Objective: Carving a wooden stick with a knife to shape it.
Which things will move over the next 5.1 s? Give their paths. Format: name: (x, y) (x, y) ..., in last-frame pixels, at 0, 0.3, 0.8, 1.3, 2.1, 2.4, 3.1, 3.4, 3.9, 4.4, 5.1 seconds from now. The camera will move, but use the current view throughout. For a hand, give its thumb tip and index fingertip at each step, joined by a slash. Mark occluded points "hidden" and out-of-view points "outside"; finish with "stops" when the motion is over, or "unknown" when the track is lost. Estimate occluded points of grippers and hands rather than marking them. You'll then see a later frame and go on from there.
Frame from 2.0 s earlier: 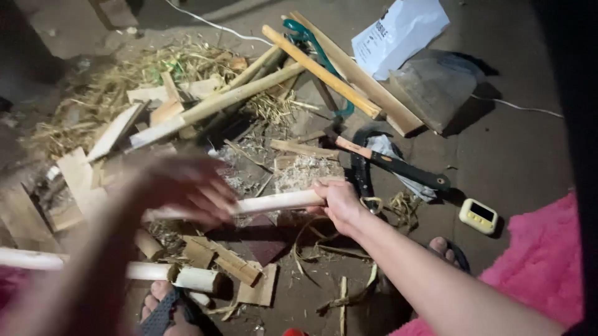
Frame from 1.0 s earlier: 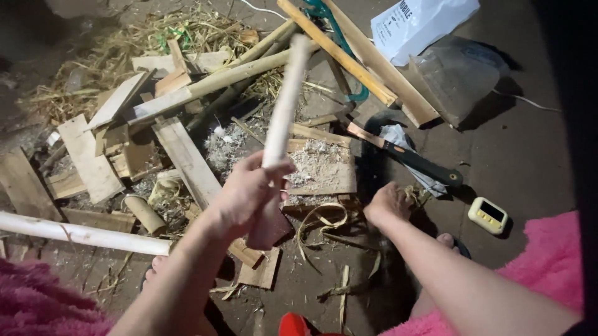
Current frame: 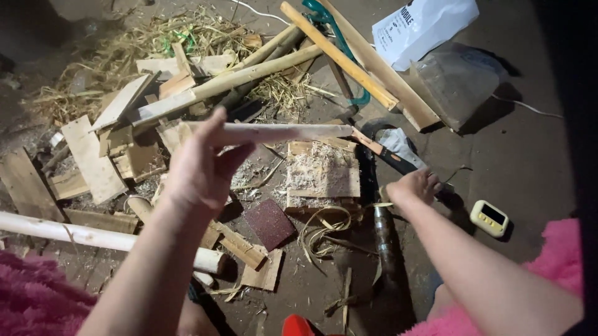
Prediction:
peeled wooden stick: (266, 133) (258, 141) (260, 151) (238, 134) (236, 138) (251, 134) (271, 136) (275, 135) (279, 135) (273, 134) (272, 135)
claw hammer with black grip: (396, 161) (394, 162) (376, 162) (380, 154) (419, 141) (413, 135) (412, 165) (408, 176) stops
grey cloth glove: (400, 149) (400, 149) (390, 158) (389, 213) (386, 205) (382, 206) (384, 204) (387, 199) (454, 126) (446, 159) (446, 159)
curved billhook knife: (379, 207) (379, 207) (379, 207) (379, 207) (379, 207) (379, 207) (379, 207) (379, 207) (379, 207) (384, 216) (370, 197)
curled bark strip: (324, 225) (324, 225) (328, 216) (333, 216) (330, 217) (324, 219) (322, 220) (326, 218) (349, 206) (330, 211) (324, 212)
left hand: (220, 113)/(231, 122) (194, 114)/(183, 136) (178, 123)/(186, 137) (143, 135)/(156, 131) (142, 131)/(153, 133) (182, 107)/(186, 116) (200, 116)/(202, 130) (211, 114)/(211, 133) (212, 124)/(219, 127) (210, 112)/(213, 129) (216, 105)/(199, 120)
right hand: (393, 192)/(425, 174) (400, 195)/(425, 172) (397, 194)/(403, 184) (375, 183)/(379, 184) (396, 163)/(399, 165) (388, 165)/(391, 166) (398, 187)/(417, 162) (373, 212)/(409, 183) (470, 124)/(470, 109) (377, 211)/(386, 199) (363, 133)/(352, 153)

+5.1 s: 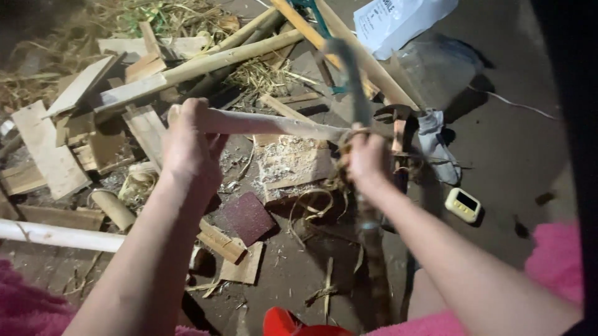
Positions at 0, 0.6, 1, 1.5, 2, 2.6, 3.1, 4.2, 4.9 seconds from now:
curved billhook knife: (366, 187) (343, 210) (349, 206) (353, 204) (338, 201) (306, 190) (300, 191) (300, 195) (321, 199)
curled bark strip: (316, 203) (305, 207) (305, 206) (306, 210) (306, 213) (292, 200) (288, 205) (288, 204) (310, 213)
left hand: (206, 92)/(187, 108) (204, 79)/(185, 105) (197, 95)/(189, 108) (197, 104)/(188, 111) (200, 116)/(182, 108) (199, 109)/(179, 102) (194, 111)/(177, 101) (200, 110)/(181, 112) (196, 107)/(175, 109)
right hand: (356, 124)/(344, 144) (325, 172)/(324, 191) (338, 172)/(337, 192) (334, 171)/(336, 193) (320, 173)/(321, 193) (281, 169)/(284, 194) (279, 168)/(280, 196) (274, 175)/(283, 205) (303, 174)/(306, 201)

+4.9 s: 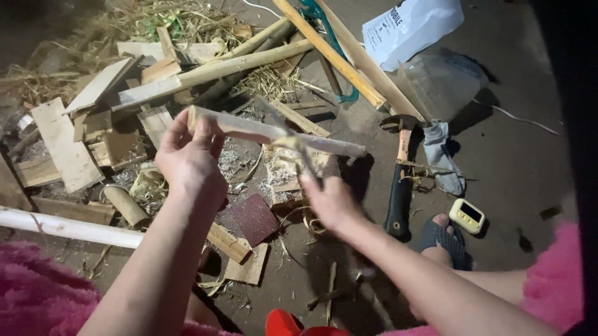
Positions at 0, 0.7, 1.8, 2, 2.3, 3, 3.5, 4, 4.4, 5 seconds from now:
peeled wooden stick: (277, 135) (276, 139) (277, 143) (276, 142) (277, 140) (284, 139) (289, 144) (287, 145) (287, 143) (269, 136)
curved billhook knife: (325, 201) (354, 204) (343, 200) (342, 205) (316, 198) (328, 190) (328, 198) (329, 206) (321, 210) (350, 213)
left hand: (208, 109)/(187, 110) (213, 107)/(194, 129) (207, 112)/(194, 140) (213, 108)/(197, 138) (210, 109)/(195, 145) (219, 113)/(206, 141) (234, 119)/(201, 136) (224, 127)/(214, 143) (218, 119)/(204, 129) (189, 97)/(179, 113)
right hand: (307, 176)/(309, 204) (342, 186)/(344, 213) (320, 183)/(325, 205) (322, 188)/(326, 214) (292, 182)/(296, 198) (298, 165)/(306, 199) (304, 177)/(306, 209) (314, 185)/(317, 207) (292, 186)/(301, 222) (333, 192)/(337, 216)

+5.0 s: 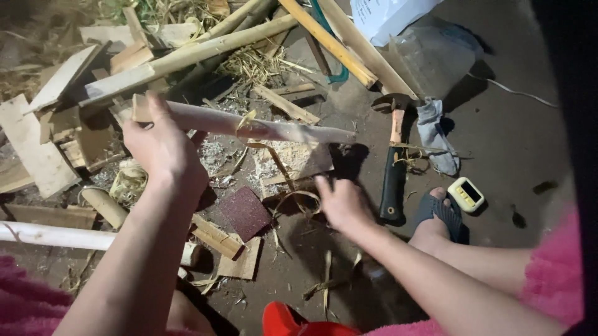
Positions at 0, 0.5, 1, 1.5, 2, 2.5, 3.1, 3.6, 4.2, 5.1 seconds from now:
peeled wooden stick: (246, 126) (243, 135) (240, 141) (238, 144) (241, 153) (248, 158) (240, 161) (248, 126) (248, 118) (249, 117)
curved billhook knife: (338, 203) (339, 199) (339, 199) (328, 197) (346, 198) (334, 193) (357, 189) (335, 180) (317, 187) (337, 191)
left hand: (148, 85)/(140, 104) (137, 107)/(128, 128) (136, 124)/(129, 140) (127, 127)/(124, 148) (131, 147)/(149, 163) (150, 167)/(154, 186) (95, 120)/(116, 136) (155, 82)/(151, 104) (174, 81)/(152, 90) (170, 92)/(149, 79)
right hand: (319, 183)/(325, 207) (324, 181)/(325, 204) (323, 179)/(325, 209) (312, 177)/(315, 207) (330, 170)/(327, 197) (308, 166)/(316, 195) (328, 148)/(330, 177) (316, 161)/(315, 183) (291, 168)/(300, 191) (328, 174)/(329, 198)

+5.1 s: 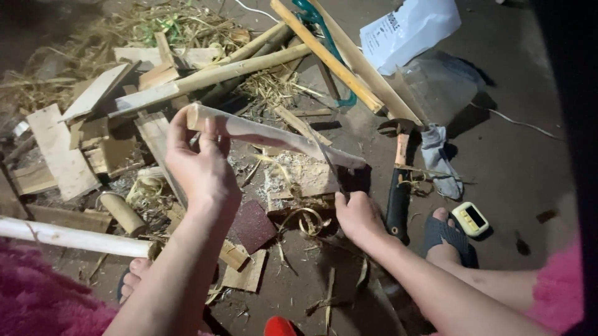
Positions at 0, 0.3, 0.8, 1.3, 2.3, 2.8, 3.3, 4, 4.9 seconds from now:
curved billhook knife: (351, 210) (311, 205) (321, 203) (344, 208) (330, 207) (318, 207) (325, 207) (361, 217) (317, 205)
left hand: (209, 114)/(192, 103) (211, 109)/(194, 101) (208, 108)/(190, 100) (206, 106)/(190, 94) (207, 111)/(189, 95) (210, 109)/(191, 99) (210, 101)/(189, 105) (217, 93)/(189, 110) (216, 102)/(193, 118)
right hand: (343, 193)/(343, 216) (290, 190)/(298, 209) (302, 188)/(306, 201) (334, 202)/(339, 214) (309, 196)/(315, 206) (293, 195)/(302, 204) (300, 197)/(306, 205) (347, 211)/(348, 218) (303, 198)/(306, 205)

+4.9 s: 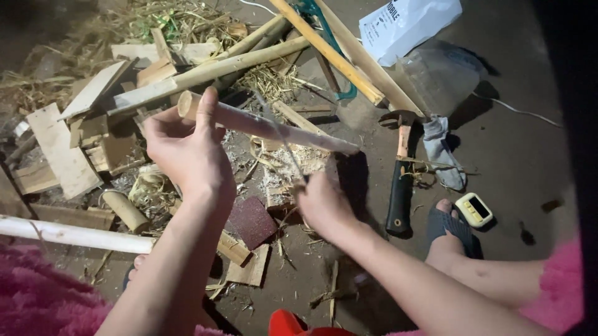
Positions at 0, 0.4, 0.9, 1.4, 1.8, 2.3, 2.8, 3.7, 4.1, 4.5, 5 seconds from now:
curved billhook knife: (315, 198) (321, 199) (312, 200) (326, 202) (349, 207) (348, 207) (349, 205) (326, 194) (331, 198) (363, 209) (322, 205)
left hand: (209, 93)/(186, 111) (206, 91)/(188, 108) (202, 93)/(183, 111) (205, 89)/(186, 108) (213, 88)/(189, 112) (213, 91)/(192, 116) (214, 90)/(190, 110) (218, 92)/(193, 111) (217, 91)/(191, 109) (216, 94)/(197, 108) (226, 104)/(200, 113)
right hand: (301, 191)/(304, 199) (309, 186)/(310, 200) (301, 191)/(300, 203) (314, 191)/(316, 204) (338, 193)/(337, 212) (336, 192)/(340, 209) (337, 190)/(342, 205) (312, 173)/(311, 198) (316, 179)/(313, 198) (353, 197)/(357, 207) (302, 196)/(309, 210)

